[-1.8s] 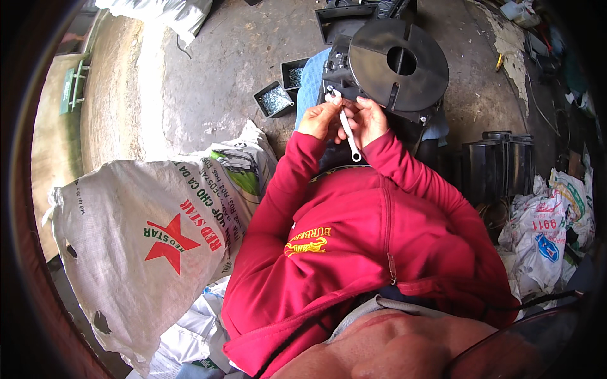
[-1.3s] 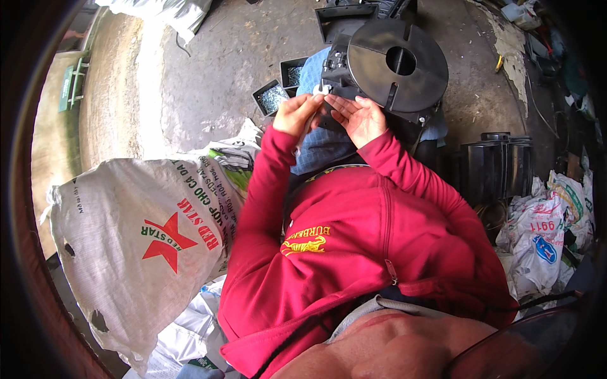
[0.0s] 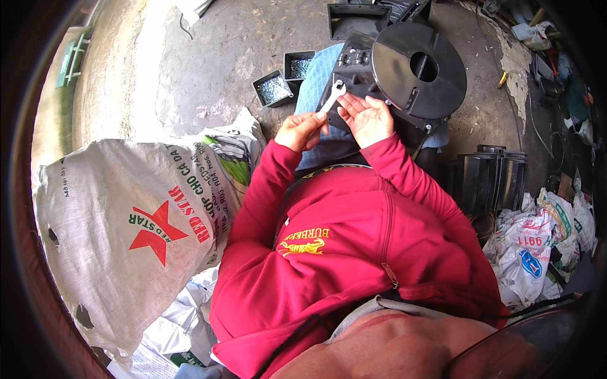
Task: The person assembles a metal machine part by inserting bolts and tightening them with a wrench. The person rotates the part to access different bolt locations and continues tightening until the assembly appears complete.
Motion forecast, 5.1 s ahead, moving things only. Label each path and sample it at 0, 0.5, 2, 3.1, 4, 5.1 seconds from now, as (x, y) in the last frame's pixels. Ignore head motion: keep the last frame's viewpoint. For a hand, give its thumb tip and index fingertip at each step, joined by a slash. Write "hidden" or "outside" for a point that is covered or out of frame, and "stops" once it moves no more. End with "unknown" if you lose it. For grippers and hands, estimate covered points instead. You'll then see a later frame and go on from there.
silver combination wrench: (323, 111) (334, 116) (356, 112) (319, 107) (351, 119) (319, 107)
left hand: (321, 115)/(324, 133) (333, 115)/(345, 129) (350, 102)/(362, 111) (321, 102)/(323, 118) (349, 104)/(360, 120) (327, 92)/(332, 111)

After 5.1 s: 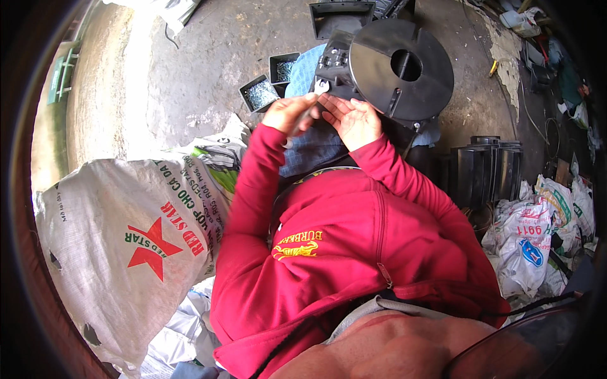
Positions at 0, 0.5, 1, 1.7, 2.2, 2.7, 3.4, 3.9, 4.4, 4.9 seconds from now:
silver combination wrench: (303, 113) (335, 123) (306, 129) (300, 115) (322, 126) (289, 120) (302, 115) (338, 119) (346, 117) (307, 126)
left hand: (311, 97)/(317, 115) (326, 104)/(339, 116) (311, 106)/(320, 124) (309, 98)/(314, 116) (318, 102)/(330, 118) (301, 102)/(303, 123) (313, 96)/(315, 115) (325, 97)/(340, 111) (329, 98)/(346, 105) (312, 105)/(320, 120)
right hand: (360, 101)/(332, 96) (371, 102)/(336, 103) (358, 102)/(332, 96) (357, 101)/(331, 97) (356, 98)/(324, 99) (355, 96)/(325, 94) (356, 97)/(324, 97) (357, 93)/(335, 106) (358, 96)/(337, 108) (359, 93)/(323, 95)

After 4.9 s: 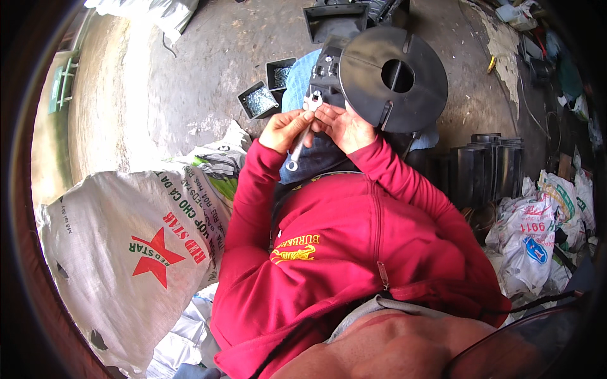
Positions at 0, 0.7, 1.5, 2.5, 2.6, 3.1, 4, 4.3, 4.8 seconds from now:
silver combination wrench: (303, 133) (300, 124) (299, 122) (299, 129) (305, 136) (305, 124) (324, 128) (292, 102) (323, 133)
left hand: (307, 112)/(316, 126) (308, 104)/(311, 121) (312, 101)/(317, 116) (310, 109)/(315, 123) (311, 111)/(320, 124) (315, 101)/(320, 118) (321, 103)/(329, 114) (316, 97)/(306, 114) (319, 106)/(330, 121)

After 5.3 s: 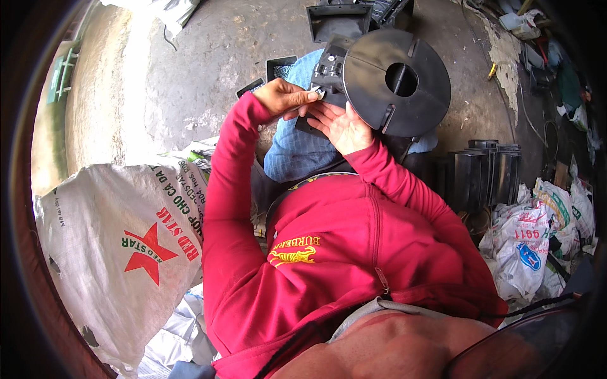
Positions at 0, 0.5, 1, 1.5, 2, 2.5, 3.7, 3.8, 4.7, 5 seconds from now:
silver combination wrench: (292, 99) (331, 157) (333, 128) (293, 102) (331, 126) (297, 111) (300, 113) (292, 103) (305, 118) (294, 100)
left hand: (318, 96)/(306, 114) (332, 166)/(339, 173) (329, 124)/(342, 138) (295, 100)/(286, 119) (327, 119)/(341, 135) (300, 106)/(297, 126) (306, 104)/(306, 124) (301, 100)/(295, 119) (310, 107)/(312, 126) (304, 96)/(295, 113)

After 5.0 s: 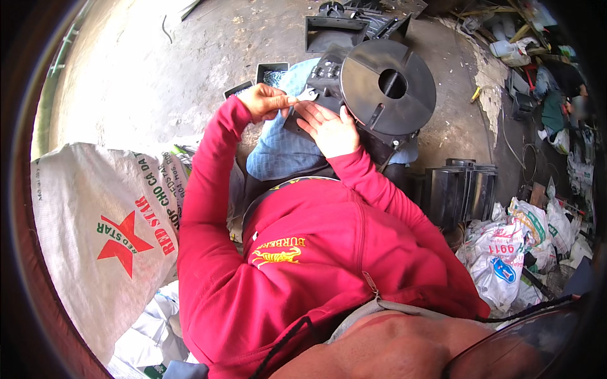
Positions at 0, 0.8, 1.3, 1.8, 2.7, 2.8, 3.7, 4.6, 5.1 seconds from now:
silver combination wrench: (285, 102) (310, 129) (284, 107) (289, 129) (367, 162) (371, 160) (376, 159) (357, 158) (362, 163)
black metal machine part with slotted disc: (371, 95) (369, 98) (364, 96) (354, 96) (338, 85) stops
left hand: (295, 100)/(284, 115) (307, 114)/(315, 130) (291, 101)/(288, 119) (292, 127)/(295, 140) (369, 153)/(371, 163) (372, 151)/(375, 161) (378, 145)/(381, 160) (362, 142)/(362, 157) (363, 150)/(365, 167)
right hand: (346, 105)/(308, 102) (346, 112)/(309, 108) (332, 112)/(307, 102) (405, 149)/(374, 142) (385, 133)/(352, 132) (388, 136)/(355, 134) (384, 134)/(355, 136) (384, 131)/(358, 127) (384, 136)/(357, 135)

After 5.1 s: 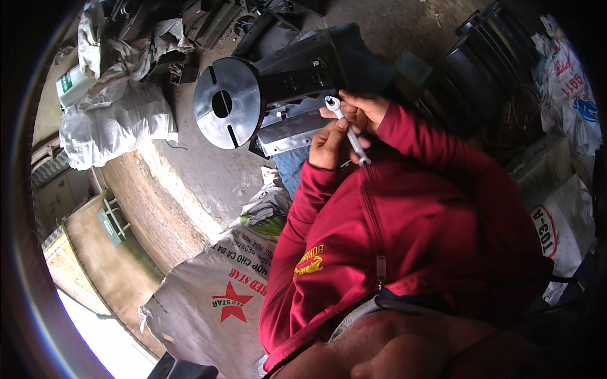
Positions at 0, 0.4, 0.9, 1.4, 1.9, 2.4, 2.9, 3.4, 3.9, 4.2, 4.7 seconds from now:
silver combination wrench: (348, 132) (316, 128) (360, 122) (364, 116) (318, 133) (355, 131) (324, 133) (351, 129) (325, 133) (340, 141) (359, 118)
left hand: (338, 123)/(356, 131) (314, 119)/(324, 134) (346, 112)/(367, 117) (348, 106)/(369, 110) (319, 119)/(327, 134) (341, 118)/(359, 128) (319, 113)/(331, 130) (339, 115)/(358, 126) (324, 112)/(335, 131) (334, 124)/(347, 137) (343, 104)/(363, 115)

